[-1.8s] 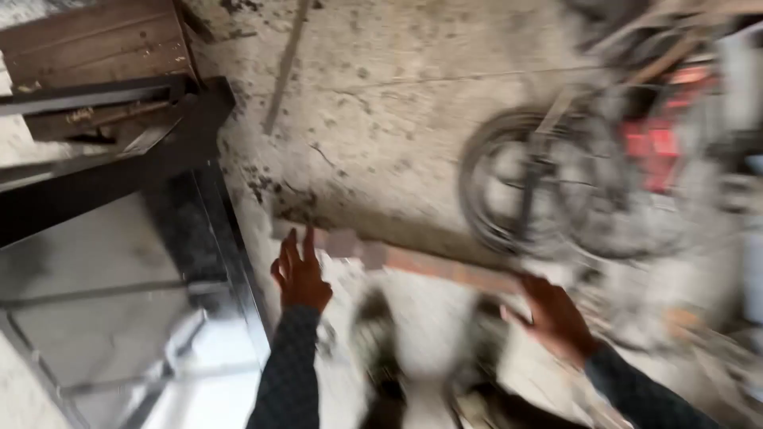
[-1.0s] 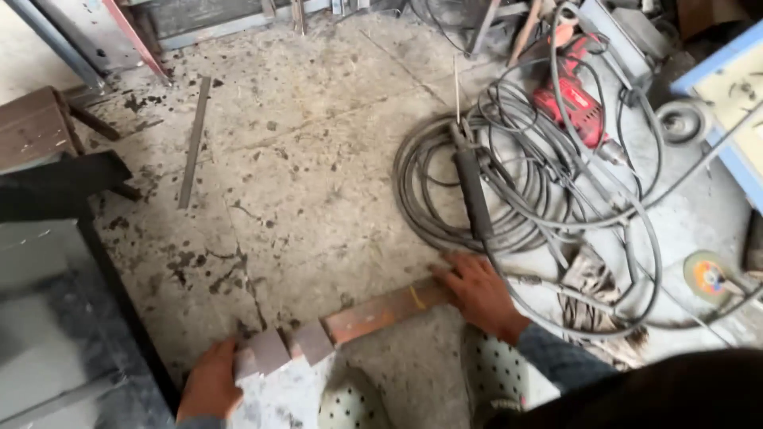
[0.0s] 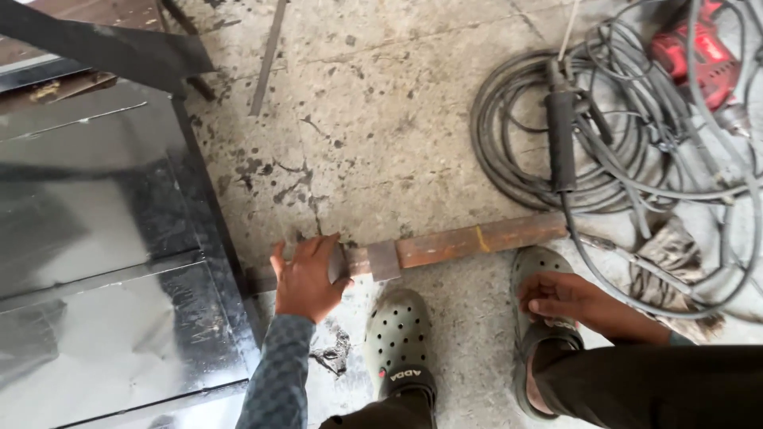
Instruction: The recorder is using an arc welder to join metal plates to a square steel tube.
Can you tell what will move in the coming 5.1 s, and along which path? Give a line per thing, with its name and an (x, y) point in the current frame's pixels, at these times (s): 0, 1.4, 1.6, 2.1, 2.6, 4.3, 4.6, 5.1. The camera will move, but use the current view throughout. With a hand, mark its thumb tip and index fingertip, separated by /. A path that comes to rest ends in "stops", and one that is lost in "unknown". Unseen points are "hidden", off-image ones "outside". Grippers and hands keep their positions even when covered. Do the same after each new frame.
small square metal plate: (383, 260) (505, 227) (504, 229) (513, 224) (513, 225) (493, 217) (493, 217) (499, 229)
small square metal plate: (337, 262) (480, 232) (482, 234) (488, 229) (486, 231) (466, 221) (466, 221) (473, 238)
left hand: (351, 289)/(333, 235) (477, 258)/(483, 199) (489, 259)/(494, 198) (499, 251)/(494, 199) (499, 251)/(492, 203) unknown
right hand: (533, 305)/(521, 303) (523, 256)/(521, 233) (534, 260)/(529, 236) (534, 258)/(532, 229) (538, 255)/(538, 224) (532, 290)/(531, 285) (526, 267)/(528, 248) (507, 262)/(513, 214)

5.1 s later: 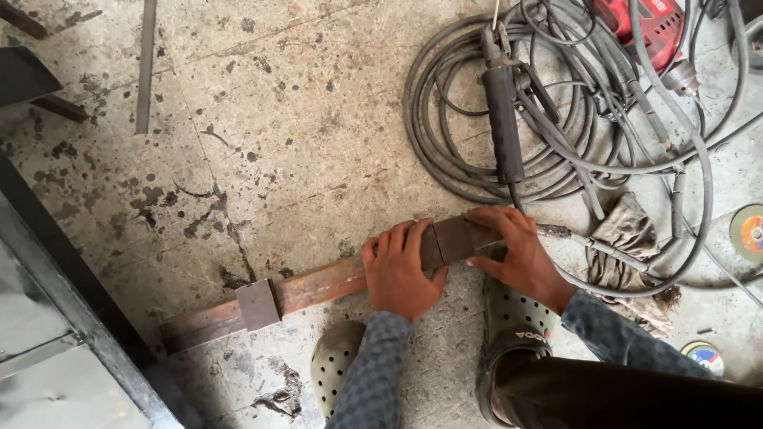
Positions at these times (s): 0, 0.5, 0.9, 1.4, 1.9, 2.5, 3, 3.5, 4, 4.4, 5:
small square metal plate: (454, 238) (452, 239) (452, 239) (476, 225) (479, 229) (443, 239) stops
small square metal plate: (428, 247) (419, 248) (419, 248) (419, 248) (415, 246) (415, 248) (416, 246) (415, 247) (415, 247) (416, 250) (395, 249)
left hand: (447, 269)/(426, 219) (450, 271)/(406, 207) (414, 256)/(388, 216) (408, 250)/(374, 217) (429, 268)/(403, 217) (431, 273)/(411, 222) (433, 271)/(413, 221) (440, 279)/(407, 208) (425, 259)/(401, 215) (429, 273)/(413, 216) (406, 274)/(384, 221)
right hand: (469, 265)/(470, 211) (475, 260)/(479, 209) (509, 236)/(512, 213) (472, 261)/(456, 201) (484, 263)/(473, 210) (448, 270)/(439, 202) (447, 268)/(438, 193) (463, 269)/(458, 196) (497, 250)/(507, 229) (489, 256)/(495, 234) (490, 255)/(497, 233)

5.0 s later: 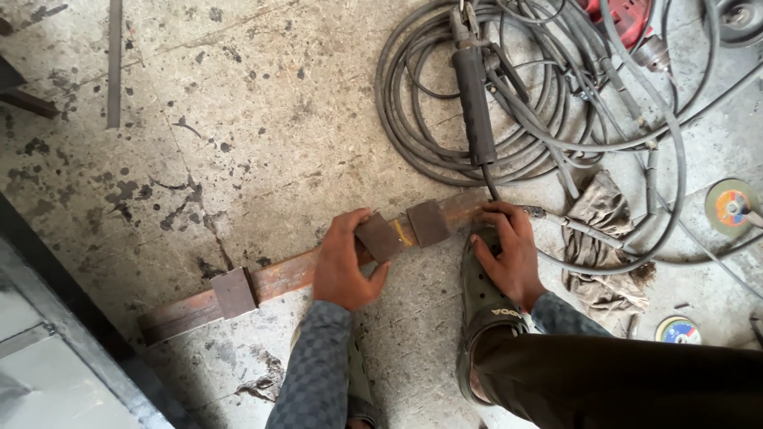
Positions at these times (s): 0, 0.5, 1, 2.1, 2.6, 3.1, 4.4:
small square metal plate: (428, 223) (428, 223) (427, 220) (456, 210) stops
small square metal plate: (379, 236) (400, 236) (402, 231) (433, 221) stops
black welding electrode holder: (472, 92) (472, 92) (472, 92) (472, 92) (472, 92) (472, 92) (668, 276)
left hand: (391, 260)/(366, 207) (415, 259)/(395, 198) (418, 252)/(397, 198) (449, 241)/(433, 189) (449, 243)/(432, 188) (449, 242)/(429, 188) (396, 207)/(377, 182)
right hand: (476, 240)/(482, 217) (475, 240)/(480, 217) (474, 237)/(478, 216) (481, 238)/(482, 211) (479, 248)/(478, 218) (480, 249)/(480, 217) (661, 327)/(671, 305)

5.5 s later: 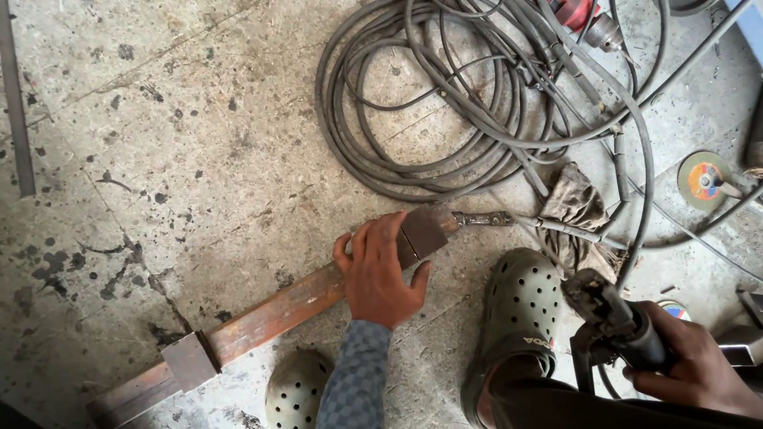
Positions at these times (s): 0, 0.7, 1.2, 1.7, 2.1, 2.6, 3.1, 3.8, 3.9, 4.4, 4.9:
black welding electrode holder: (627, 330) (612, 322) (600, 315) (594, 310) (591, 302) (573, 297) (574, 295) (589, 308) (588, 306) (568, 307) (560, 303)
left hand: (430, 266)/(401, 212) (429, 267)/(392, 213) (428, 263)/(389, 209) (374, 248)/(318, 213) (299, 223)/(257, 208) (294, 220)/(251, 207) (295, 222)/(251, 206) (405, 275)/(385, 218) (404, 271)/(384, 215) (396, 269)/(358, 221) (369, 257)/(330, 216)
right hand: (634, 376)/(628, 317) (626, 371)/(620, 304) (614, 363)/(609, 293) (588, 349)/(588, 288) (591, 336)/(603, 277) (583, 312)/(584, 273) (573, 321)/(580, 275) (582, 343)/(596, 287) (586, 345)/(598, 287) (570, 345)/(573, 281) (566, 342)/(568, 282)

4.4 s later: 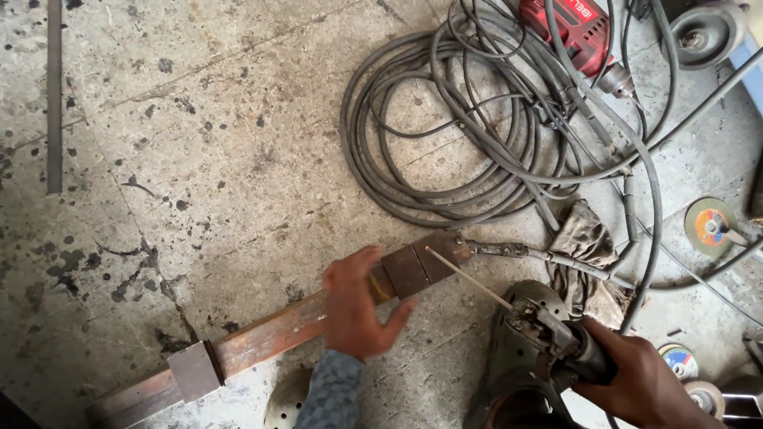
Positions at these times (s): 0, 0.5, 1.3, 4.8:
black welding electrode holder: (575, 346) (567, 340) (561, 337) (617, 335)
left hand: (407, 298)/(374, 250) (381, 286)/(348, 244) (380, 291)/(340, 245) unknown
right hand: (577, 385)/(580, 321) (573, 383)/(574, 321) (594, 358)/(586, 313) (641, 377)/(622, 312)

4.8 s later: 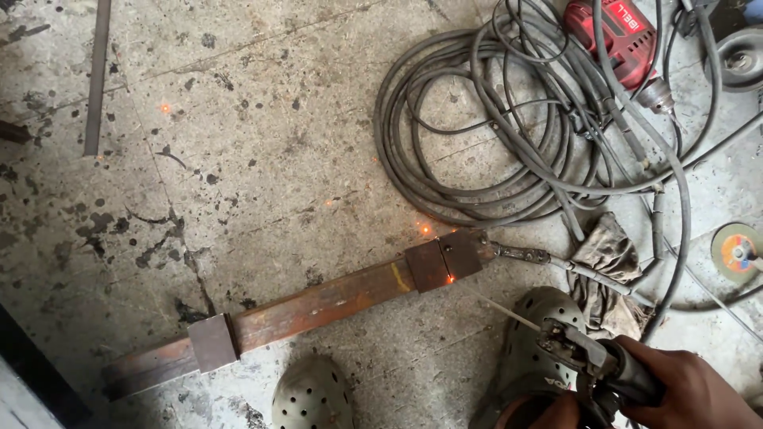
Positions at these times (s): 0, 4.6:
black welding electrode holder: (608, 363) (617, 333)
right hand: (629, 409)/(615, 341) (599, 395)/(610, 333)

